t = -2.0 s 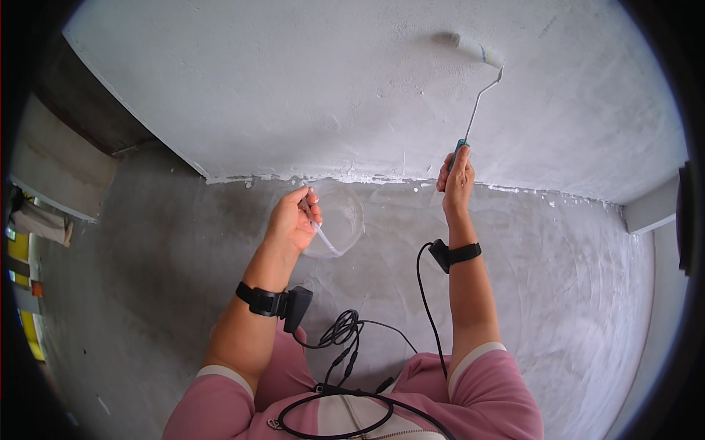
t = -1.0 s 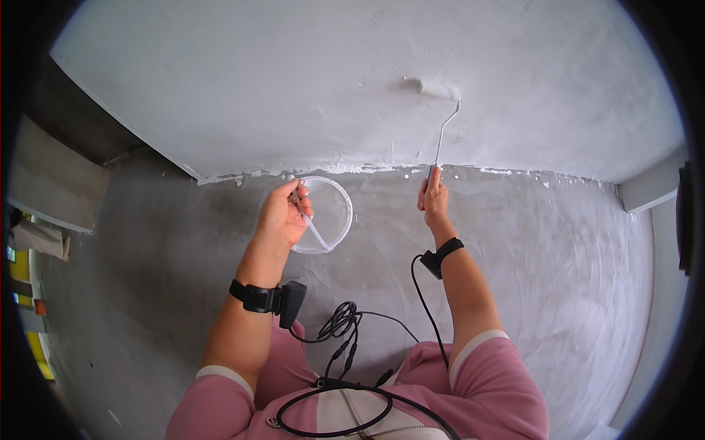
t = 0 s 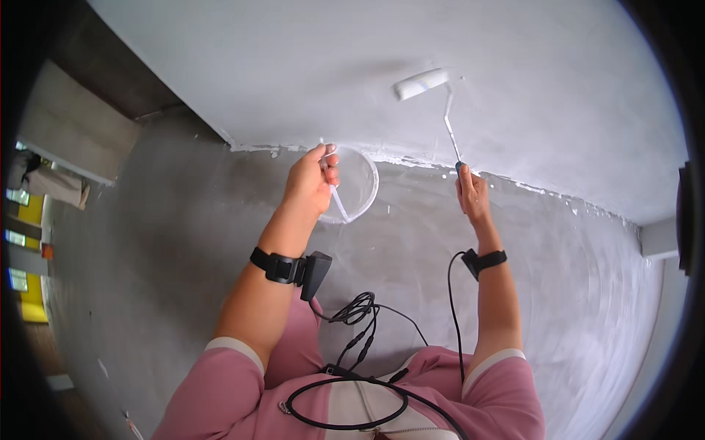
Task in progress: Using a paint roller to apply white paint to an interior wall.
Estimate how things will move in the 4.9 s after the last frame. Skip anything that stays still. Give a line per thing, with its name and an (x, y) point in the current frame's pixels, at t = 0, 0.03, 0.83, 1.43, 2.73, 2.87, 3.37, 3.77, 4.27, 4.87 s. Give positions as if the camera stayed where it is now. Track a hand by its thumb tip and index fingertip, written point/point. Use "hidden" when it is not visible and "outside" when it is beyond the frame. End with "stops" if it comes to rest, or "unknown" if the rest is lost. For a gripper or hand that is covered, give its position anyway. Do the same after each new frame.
small paint roller with teal handle: (447, 117) (433, 120) (379, 186) (377, 200) (386, 182) (388, 180) (388, 176) (384, 184) (387, 184) (390, 198)
clear plastic paint bucket: (346, 185) (342, 182) (367, 198) (363, 194) (372, 190) (375, 188) (380, 187) stops
left hand: (325, 148)/(329, 152) (323, 148)/(328, 151) (363, 171)/(368, 175) (331, 190)/(337, 192) (344, 188)/(344, 187) (350, 187)/(349, 186) (356, 178)/(355, 184) stops
right hand: (462, 164)/(461, 191) (455, 167)/(459, 192) (407, 201)/(413, 196) (398, 213)/(396, 213) (413, 199)/(409, 201) (416, 197)/(412, 198) (417, 196)/(414, 197) (411, 204)/(408, 201) (411, 199)/(410, 196) (420, 211)/(421, 219)

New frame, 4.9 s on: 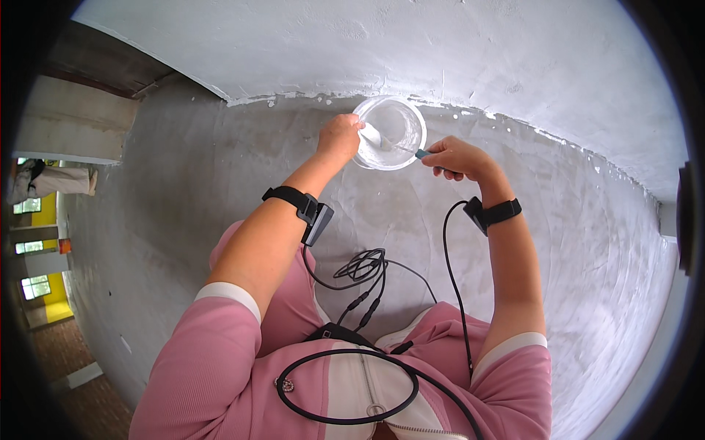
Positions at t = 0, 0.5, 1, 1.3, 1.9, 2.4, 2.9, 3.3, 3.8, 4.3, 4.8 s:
small paint roller with teal handle: (397, 146) (407, 136) (402, 148) (392, 144) (404, 134) (538, 104) (522, 140) (502, 120) (507, 119) (505, 114) (500, 112)
clear plastic paint bucket: (389, 133) (389, 134) (388, 141) (382, 135) (384, 131) (376, 144) (398, 143) (391, 145) (402, 142) (388, 142) (397, 142)
left hand: (358, 125)/(359, 129) (359, 124)/(361, 128) (363, 124)/(361, 129) (360, 126)/(360, 133) (352, 125)/(354, 130) (357, 123)/(359, 128) (369, 121)/(375, 126) (370, 118)/(377, 123) stops
right hand: (430, 160)/(431, 169) (443, 156)/(442, 160) (435, 162)/(432, 156) (416, 166)/(417, 161) (445, 146)/(441, 153) (559, 168)/(541, 161) (537, 178)/(526, 178) (489, 148)/(482, 154) (493, 133)/(483, 141) (490, 128)/(481, 136) (488, 135)/(474, 141)

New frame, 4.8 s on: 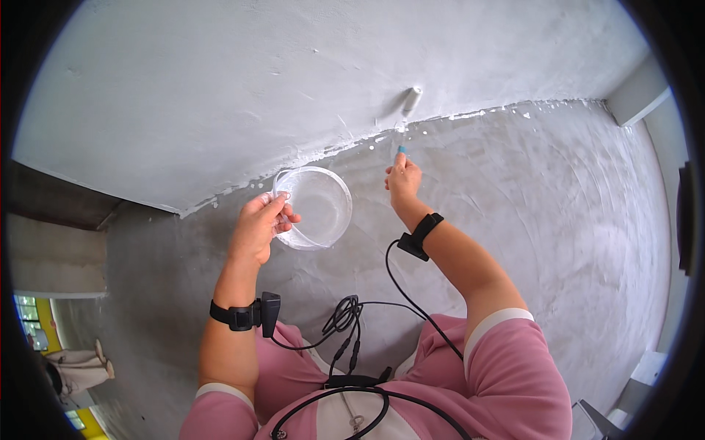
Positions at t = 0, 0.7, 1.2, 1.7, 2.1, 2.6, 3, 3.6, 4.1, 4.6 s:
small paint roller with teal handle: (402, 126) (430, 132) (435, 114) (432, 112) (427, 122) (426, 117) (425, 122) (418, 49) (400, 90) (374, 70)
clear plastic paint bucket: (313, 207) (282, 236) (268, 229) (268, 230) (269, 229) (270, 230) (277, 235) (266, 188) (241, 227) (248, 199)
left hand: (284, 197)/(290, 199) (259, 219)/(257, 217) (245, 220)/(240, 217) (247, 220)/(242, 219) (246, 218)/(240, 216) (251, 219)/(244, 217) (256, 218)/(248, 219) (227, 185)/(226, 194) (208, 190)/(209, 194) (205, 189)/(209, 192)
right hand: (401, 154)/(392, 165) (431, 170)/(440, 166) (440, 153)/(445, 153) (442, 151)/(447, 149) (439, 156)/(444, 155) (439, 154)/(446, 152) (437, 156)/(443, 155) (412, 107)/(416, 104) (399, 142)/(404, 140) (378, 132)/(384, 115)

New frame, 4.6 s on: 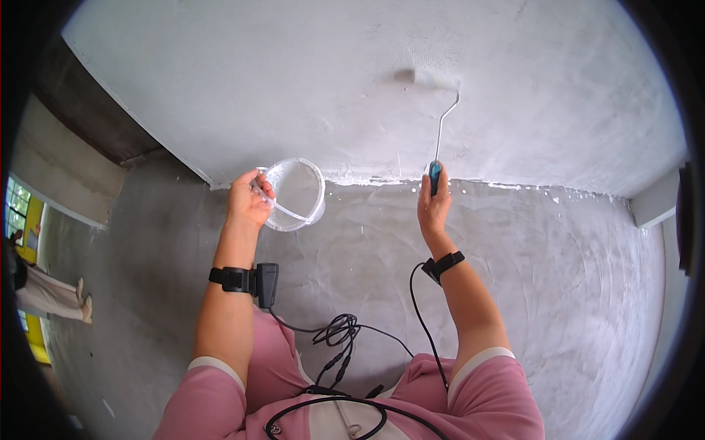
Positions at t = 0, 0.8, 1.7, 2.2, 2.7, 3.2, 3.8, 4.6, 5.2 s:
small paint roller with teal handle: (442, 121) (422, 75) (409, 111) (402, 174) (462, 147) (432, 193) (436, 192) (458, 121) (432, 156)
clear plastic paint bucket: (292, 195) (293, 197) (295, 201) (291, 212) (302, 206) (301, 209) (296, 211) (302, 209) (305, 207)
left hand: (256, 170)/(258, 174) (258, 169)/(261, 175) (263, 169)/(266, 175) (267, 169)/(269, 175) (277, 176)/(278, 179) stops
right hand: (427, 177)/(437, 163) (408, 148)/(419, 129) (396, 169)/(400, 175) (395, 219)/(400, 230) (436, 191)/(437, 205) (430, 223)/(436, 237) (438, 219)/(444, 233) (441, 167)/(442, 184) (426, 194)/(425, 213)

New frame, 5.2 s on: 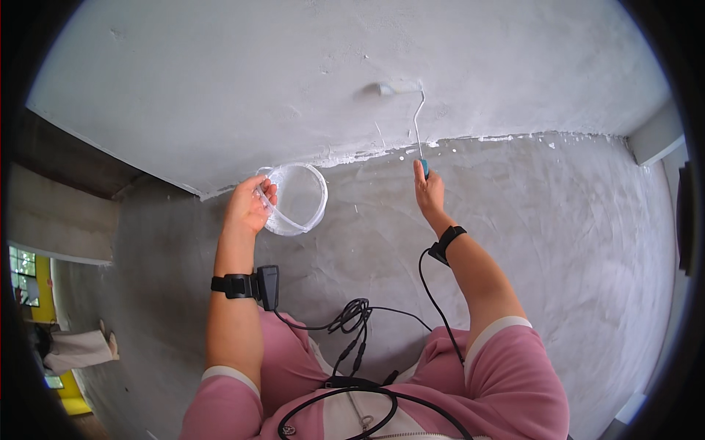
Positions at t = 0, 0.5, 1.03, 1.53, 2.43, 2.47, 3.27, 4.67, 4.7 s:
small paint roller with teal handle: (415, 121) (414, 94) (401, 66) (390, 120) (413, 104) (413, 107) (392, 110) (385, 73) (383, 76)
right hand: (416, 161)/(419, 181) (404, 149)/(413, 158) (402, 136)/(413, 133) (396, 172)/(406, 176) (409, 155)/(415, 168) (407, 161)/(412, 177) (385, 172)/(392, 179) (373, 148)/(379, 157) (373, 151)/(379, 159)

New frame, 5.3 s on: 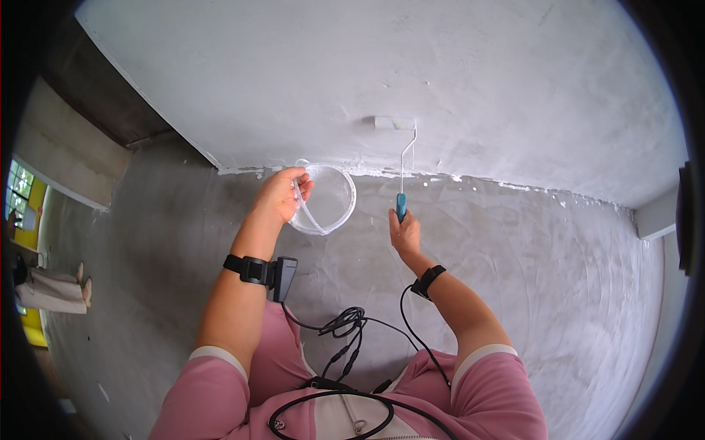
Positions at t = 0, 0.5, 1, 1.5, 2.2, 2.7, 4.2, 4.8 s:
small paint roller with teal handle: (402, 156) (397, 137) (390, 125) (362, 155) (357, 129) (392, 140) (423, 117) (423, 153)
clear plastic paint bucket: (323, 199) (310, 205) (320, 200) (304, 204) (305, 203) (317, 199) stops
right hand: (391, 211)/(397, 219) (390, 196)/(397, 201) (383, 190)/(392, 197) (366, 211)/(376, 216) (386, 178)/(399, 183) (418, 185)/(432, 197) (431, 169)/(432, 190) (418, 193)/(413, 218)

